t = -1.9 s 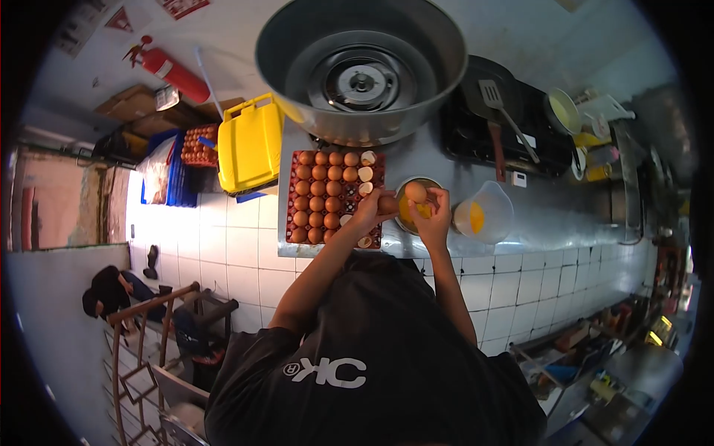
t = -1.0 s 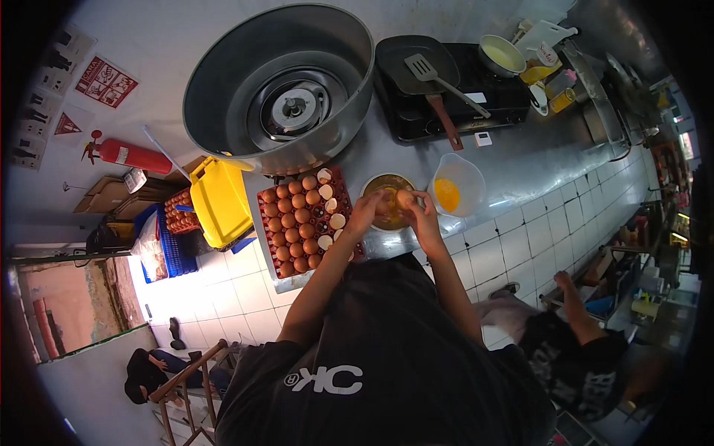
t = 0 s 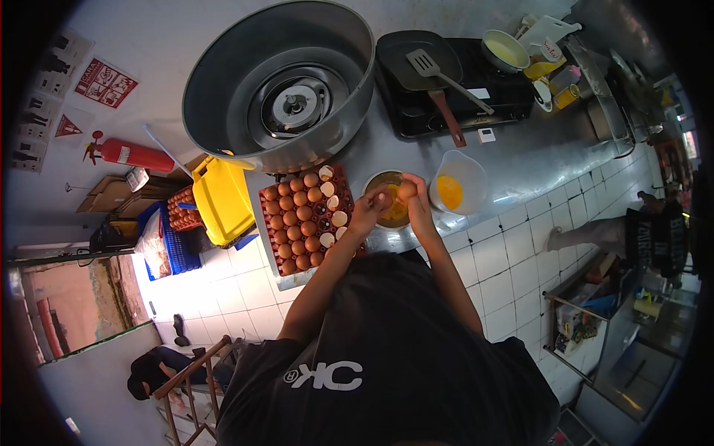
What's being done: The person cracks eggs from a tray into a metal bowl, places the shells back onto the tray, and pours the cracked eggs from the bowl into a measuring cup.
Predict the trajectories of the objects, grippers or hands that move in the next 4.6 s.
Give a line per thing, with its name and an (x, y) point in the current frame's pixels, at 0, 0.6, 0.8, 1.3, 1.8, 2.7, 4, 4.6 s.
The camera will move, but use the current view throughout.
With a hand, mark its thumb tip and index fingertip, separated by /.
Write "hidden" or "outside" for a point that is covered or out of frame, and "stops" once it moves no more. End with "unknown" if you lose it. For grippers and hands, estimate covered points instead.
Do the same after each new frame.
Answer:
brown egg: (406, 191) (413, 197) (394, 196) (396, 198) (392, 201) (411, 200) stops
left hand: (382, 192)/(386, 186) (378, 190)/(388, 185) (381, 190)/(389, 183) (387, 193)/(386, 190) (387, 204)/(385, 192) (387, 202)/(392, 187) (386, 200)/(388, 188) (372, 200)/(367, 193)
right hand: (407, 192)/(403, 178) (407, 196)/(409, 187) (401, 192)/(402, 189) (401, 203)/(402, 194) (393, 206)/(400, 196) (412, 201)/(413, 191) (404, 210)/(404, 201) (404, 210)/(409, 200)

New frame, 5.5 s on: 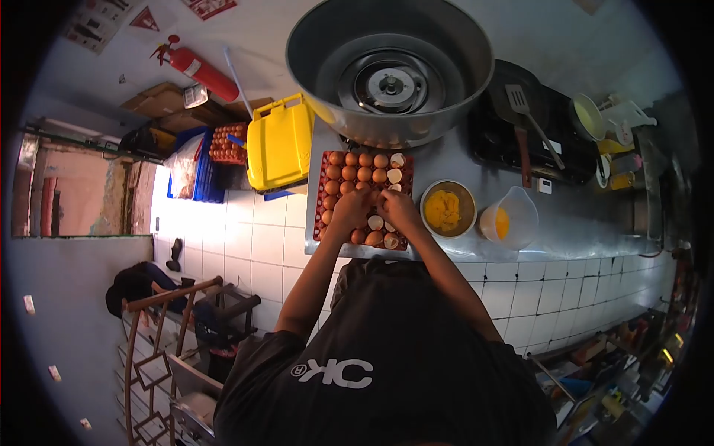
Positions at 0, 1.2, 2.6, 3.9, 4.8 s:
brown egg: (379, 176) (427, 224) (460, 207) (447, 213) (457, 205)
left hand: (374, 203)/(370, 196) (383, 177)/(383, 160) (450, 182)/(461, 201) (447, 218)/(448, 203) (447, 205)/(462, 191)
right hand: (379, 203)/(382, 197) (437, 213)/(430, 214) (458, 213)/(470, 197) (446, 220)/(454, 208) (459, 217)/(468, 201)

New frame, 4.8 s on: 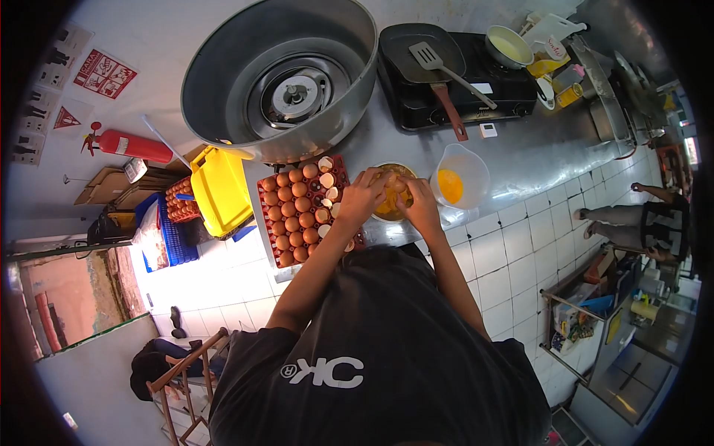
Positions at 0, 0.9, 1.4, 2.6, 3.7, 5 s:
small metal bowl: (392, 192) (392, 192) (392, 192) (442, 164) (482, 167) (496, 167)
brown egg: hidden (345, 216) (277, 249) (315, 234) (328, 226) (334, 226)
brown egg: (395, 186) (359, 206) (319, 186) hidden hidden hidden
left hand: (382, 192)/(391, 172) (359, 215)/(352, 196) (285, 240)/(279, 231) (326, 230)/(323, 219) (341, 224)/(339, 212) (347, 223)/(345, 212)
right hand: (400, 198)/(402, 179) (365, 215)/(357, 196) (319, 205)/(314, 192) (463, 189)/(464, 173) (505, 187)/(518, 172) (515, 191)/(532, 177)

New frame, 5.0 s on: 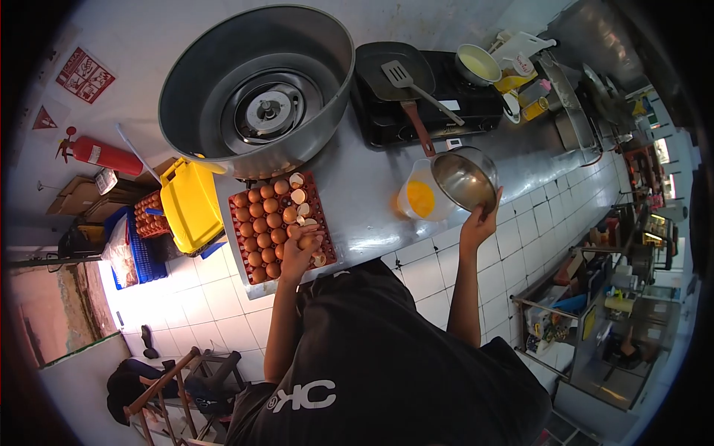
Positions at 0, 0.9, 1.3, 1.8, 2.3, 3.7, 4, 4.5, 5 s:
small metal bowl: (464, 181) (485, 185) (487, 178) (365, 204) (357, 220) stops
brown egg: (307, 241) (307, 244) (306, 244) (297, 249) (281, 258) (355, 227) (358, 224) (348, 220) (350, 226)
brown egg: (281, 186) (281, 186) (281, 186) (281, 186) (281, 186) (368, 218) (379, 216) (364, 215) (363, 221)
left hand: (320, 238)/(317, 228) (319, 241)/(317, 231) (320, 241)/(317, 232) (308, 241)/(307, 236) (273, 250)/(285, 245) (343, 200)/(362, 209) (347, 200)/(365, 207) (363, 223)/(357, 207) (363, 228)/(351, 218)
right hand: (482, 202)/(499, 188) (487, 208)/(496, 200) (491, 205)/(485, 201) (383, 228)/(378, 224) (364, 213)/(373, 196) (365, 231)/(372, 215) (372, 226)/(380, 210) (367, 219)/(366, 209) (363, 228)/(368, 214)

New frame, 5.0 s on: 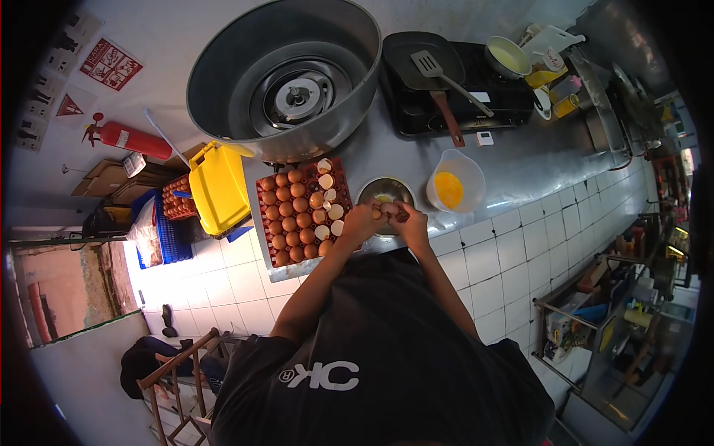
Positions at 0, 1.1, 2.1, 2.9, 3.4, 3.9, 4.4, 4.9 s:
brown egg: (376, 213) hidden (290, 253) (276, 264) (359, 210) (380, 208) hidden hidden
brown egg: (389, 210) (387, 208) (316, 170) hidden hidden hidden hidden hidden
brown egg: (310, 251) (310, 251) (310, 251) (307, 252) (377, 194) (394, 200) (393, 207) (389, 205)
left hand: (388, 216)/(377, 205) (385, 214)/(381, 201) (278, 246)/(289, 238) (261, 258)/(275, 248) (345, 193)/(366, 195) (370, 182)/(393, 191) (391, 216)/(388, 195) (388, 213)/(382, 202)
right hand: (389, 216)/(394, 202) (391, 215)/(397, 195) (310, 188)/(303, 182) (307, 254)/(301, 248) (372, 205)/(380, 184) (390, 213)/(398, 192) (403, 205)/(401, 200) (395, 217)/(402, 201)

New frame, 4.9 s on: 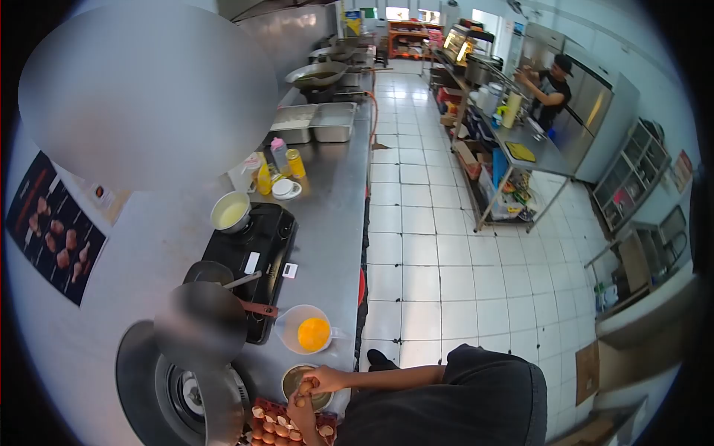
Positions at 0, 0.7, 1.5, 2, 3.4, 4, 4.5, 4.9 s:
brown egg: hidden hidden hidden hidden outside outside (295, 411) (296, 402)
brown egg: (305, 387) (305, 390) (302, 392) (306, 393) (256, 424) hidden hidden hidden
brown egg: outside outside outside outside outside outside (281, 403) (297, 381)
left hand: (308, 393)/(299, 391) (308, 397)/(296, 391) (307, 400)/(296, 394) (309, 402)/(299, 396) outside outside (275, 415)/(290, 401) (283, 397)/(294, 390)
right hand: (310, 393)/(301, 380) (308, 391)/(301, 385) (310, 396)/(302, 385) (315, 399)/(299, 391) (261, 435)/(251, 432) outside (283, 414)/(266, 403) (294, 390)/(287, 379)

